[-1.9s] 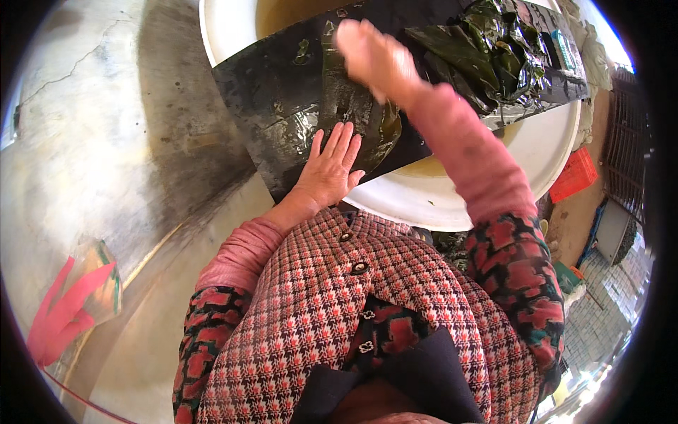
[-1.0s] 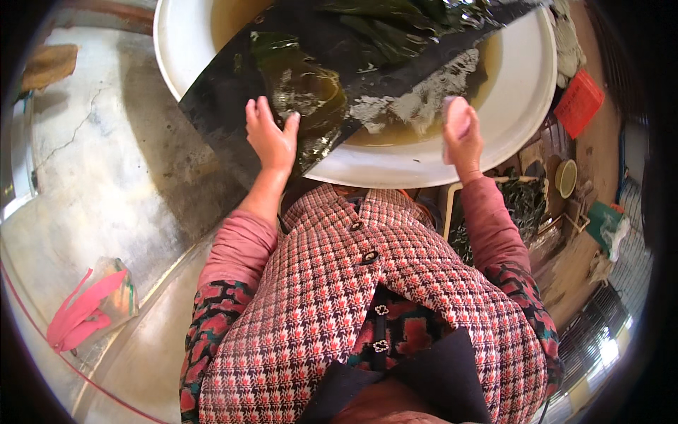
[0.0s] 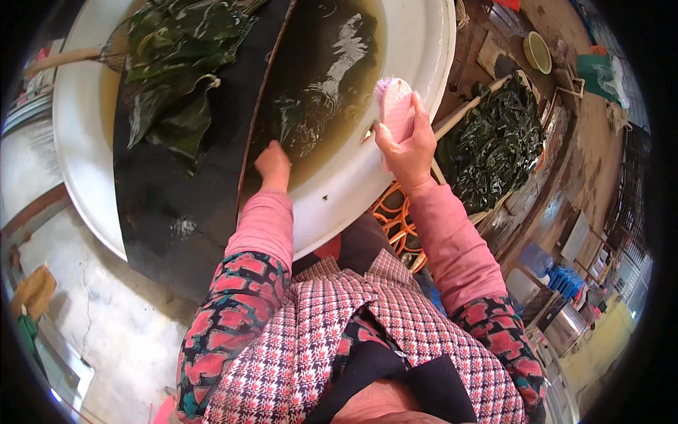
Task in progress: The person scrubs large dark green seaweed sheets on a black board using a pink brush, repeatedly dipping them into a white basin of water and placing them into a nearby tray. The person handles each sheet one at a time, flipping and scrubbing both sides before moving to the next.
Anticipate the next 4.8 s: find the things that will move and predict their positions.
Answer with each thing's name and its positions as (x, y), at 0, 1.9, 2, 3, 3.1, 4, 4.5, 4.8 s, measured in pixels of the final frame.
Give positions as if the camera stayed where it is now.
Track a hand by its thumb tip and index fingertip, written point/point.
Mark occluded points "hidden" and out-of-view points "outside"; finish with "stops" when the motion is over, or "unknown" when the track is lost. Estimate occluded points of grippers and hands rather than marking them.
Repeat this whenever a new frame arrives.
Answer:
pink scrub brush: (396, 112) (392, 96) (383, 103) (395, 93) (395, 93) (402, 88) (288, 109) (175, 249)
wide dark green seaweed sheet: hidden hidden hidden (95, 199) (82, 192) (190, 190) (172, 217) (174, 213)
left hand: (277, 151)/(277, 151) (483, 186)/(511, 145) (397, 147)/(402, 102) (51, 220)/(44, 208) (49, 235)/(43, 222) (223, 212)/(206, 191) (221, 235)/(202, 220) (219, 242)/(198, 230)
right hand: (378, 125)/(417, 91) (407, 117)/(405, 88) (361, 109)/(383, 75) (377, 106)/(410, 77) (377, 105)/(410, 76) (386, 96)/(414, 69) (284, 132)/(288, 84) (188, 257)/(164, 227)

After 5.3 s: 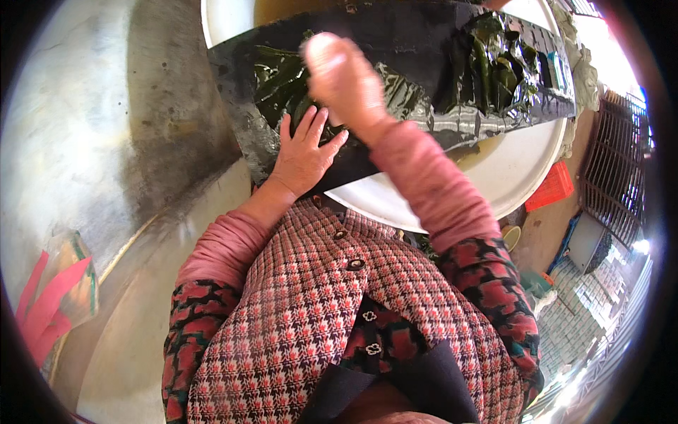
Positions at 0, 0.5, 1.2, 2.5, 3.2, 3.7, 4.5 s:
pink scrub brush: (323, 58) (344, 83) (416, 125) (401, 137) (350, 139) (322, 108) (379, 88)
wide dark green seaweed sheet: (307, 87) (318, 87) (344, 101) (356, 106) (352, 99) (344, 78) (345, 78)
left hand: (329, 153)/(341, 133) (326, 149)/(342, 133) (353, 137)/(347, 104) (345, 162)/(353, 139) (345, 167)/(343, 145) (347, 167)/(345, 141) (327, 118)/(322, 89)
right hand: (323, 75)/(342, 46) (345, 101)/(368, 71) (400, 137)/(425, 107) (392, 151)/(413, 117) (357, 150)/(349, 108) (327, 126)/(326, 101) (363, 106)/(375, 79)

